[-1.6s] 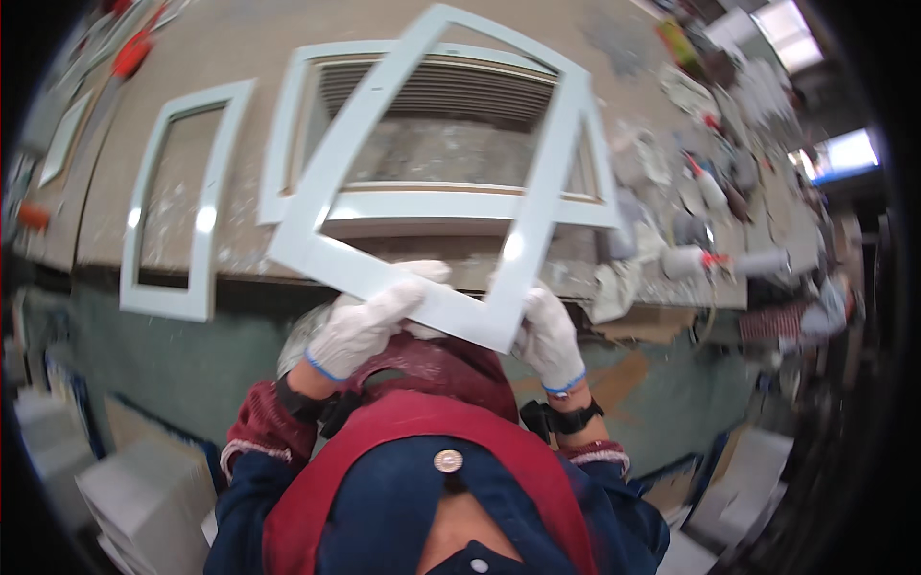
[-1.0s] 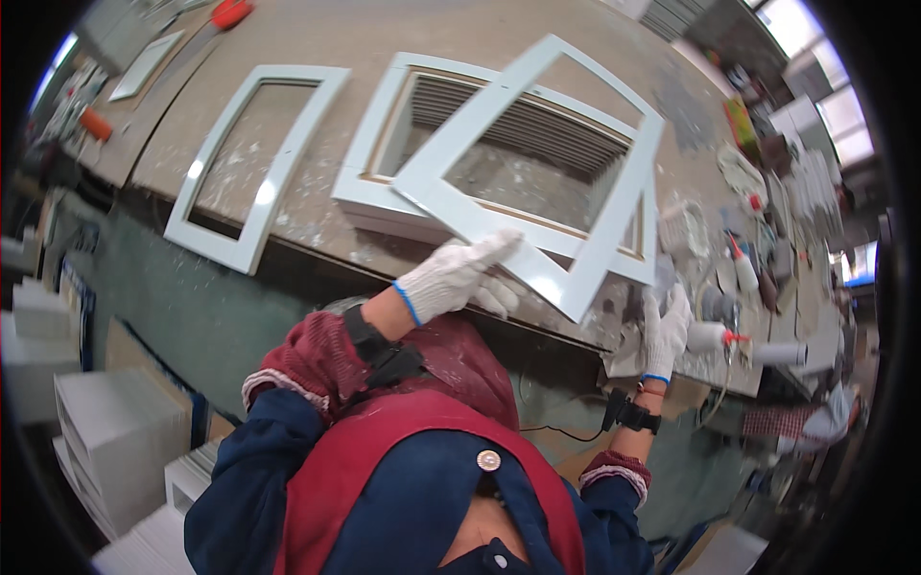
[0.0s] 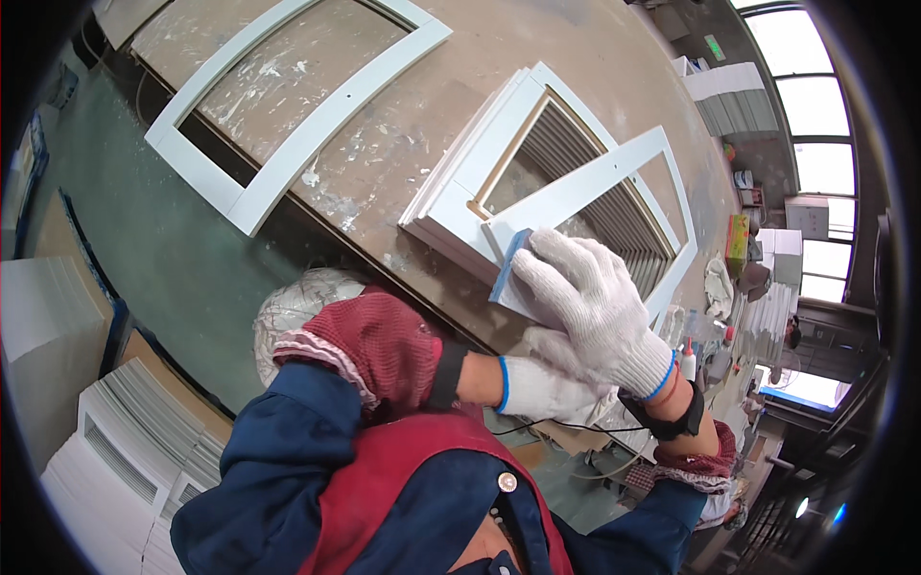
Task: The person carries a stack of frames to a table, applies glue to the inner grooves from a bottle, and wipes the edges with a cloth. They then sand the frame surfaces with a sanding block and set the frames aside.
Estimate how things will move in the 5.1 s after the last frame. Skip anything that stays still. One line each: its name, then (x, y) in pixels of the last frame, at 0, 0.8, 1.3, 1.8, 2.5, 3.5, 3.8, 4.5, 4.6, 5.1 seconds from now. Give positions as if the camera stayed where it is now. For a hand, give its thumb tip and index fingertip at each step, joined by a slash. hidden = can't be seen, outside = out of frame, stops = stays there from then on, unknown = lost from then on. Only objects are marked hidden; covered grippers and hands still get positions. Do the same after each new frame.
white rectangular frame: (604, 230) (605, 218) (603, 214) (581, 218) (586, 230) (586, 233) (585, 213) (587, 235) (583, 221) (591, 212)
blue-gray sanding block: (524, 276) (440, 170) (435, 148) (425, 129) (525, 203) (513, 194) (454, 110) (484, 167) (445, 116) (441, 94)
left hand: (597, 403)/(605, 390) (561, 368)/(580, 349) (561, 372)/(573, 345) (551, 367)/(572, 343) (553, 363)/(576, 337) (551, 370)/(564, 364) (531, 360)/(549, 344) (533, 373)/(558, 329) (534, 358)/(544, 337) (537, 357)/(557, 334)
right hand: (545, 339)/(524, 258) (460, 223)/(432, 149) (457, 195)/(429, 133) (439, 173)/(429, 122) (469, 216)/(463, 164) (479, 240)/(463, 188) (441, 177)/(432, 130) (461, 215)/(448, 171) (436, 158)/(421, 120) (422, 142)/(412, 105)

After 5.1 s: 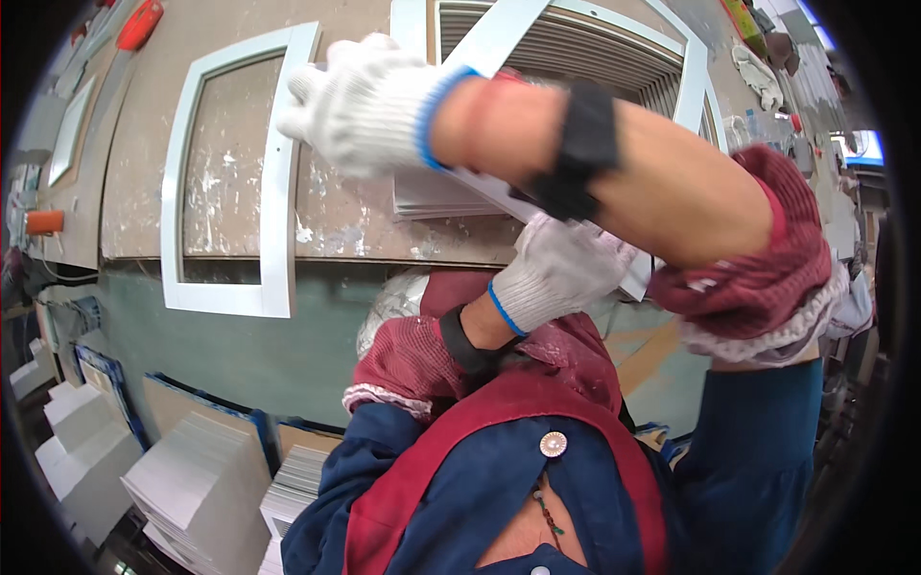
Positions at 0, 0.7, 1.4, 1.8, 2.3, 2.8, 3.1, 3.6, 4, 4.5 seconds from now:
white rectangular frame: (573, 79) (586, 90) (575, 79) (586, 76) (585, 77) (560, 72) (578, 82) (581, 76) (573, 78) (562, 61)
blue-gray sanding block: (317, 98) (438, 137) (469, 153) (359, 126) (329, 122) (302, 113) (391, 139) (362, 124) (336, 115) (300, 95)
left hand: (612, 263)/(621, 227) (635, 255)/(639, 226) (622, 249)/(638, 218) (638, 251)/(652, 223) (626, 257)/(632, 234) (625, 258)/(636, 224) (623, 255)/(630, 225) (628, 258)/(642, 228) (633, 247)/(640, 222) (622, 250)/(647, 219)
right hand: (349, 143)/(314, 121) (437, 180)/(388, 159) (517, 193)/(468, 143) (401, 180)/(373, 155) (363, 163)/(342, 144) (322, 138)/(313, 122) (391, 167)/(366, 152) (369, 155)/(350, 140) (361, 157)/(347, 139) (340, 129)/(335, 114)

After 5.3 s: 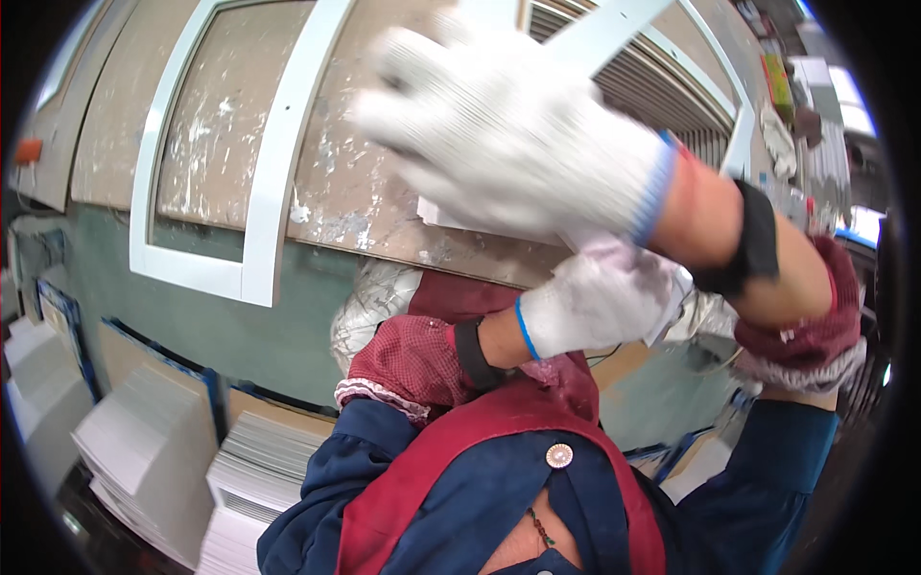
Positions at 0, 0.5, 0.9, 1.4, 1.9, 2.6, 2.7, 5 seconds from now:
white rectangular frame: (640, 115) (624, 100) (621, 109) (627, 138) (646, 144) (657, 169) (655, 168) (647, 138)
blue-gray sanding block: (403, 108) (359, 16) (377, 34) (792, 162) (730, 260) (779, 322) stops
left hand: (643, 305)/(652, 277) (640, 288)/(648, 258) (636, 295)/(639, 265) (627, 300)/(653, 275) (595, 277)/(588, 266) (644, 343)/(625, 325) (641, 348)/(622, 328) (554, 247)/(561, 247)
right hand: (421, 141)/(403, 118) (355, 47)/(347, 38) (381, 91)/(369, 70) (773, 142)/(780, 95) (725, 244)/(747, 235) (702, 308)/(671, 286) (696, 308)/(667, 284) (721, 269)/(730, 265)

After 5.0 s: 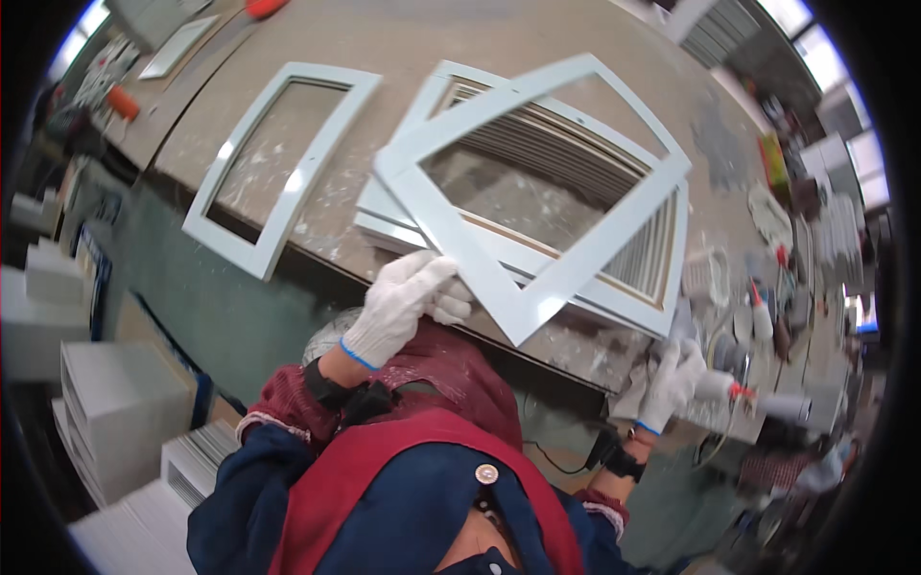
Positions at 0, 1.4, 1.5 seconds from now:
white rectangular frame: (532, 184) (522, 155) (520, 153)
blue-gray sanding block: (679, 325) (632, 215) (584, 198)
left hand: (444, 261)/(461, 271) (515, 272)/(536, 238) (520, 271)/(538, 235)
right hand: (673, 341)/(687, 339) (638, 264)/(664, 183) (588, 241)/(605, 148)

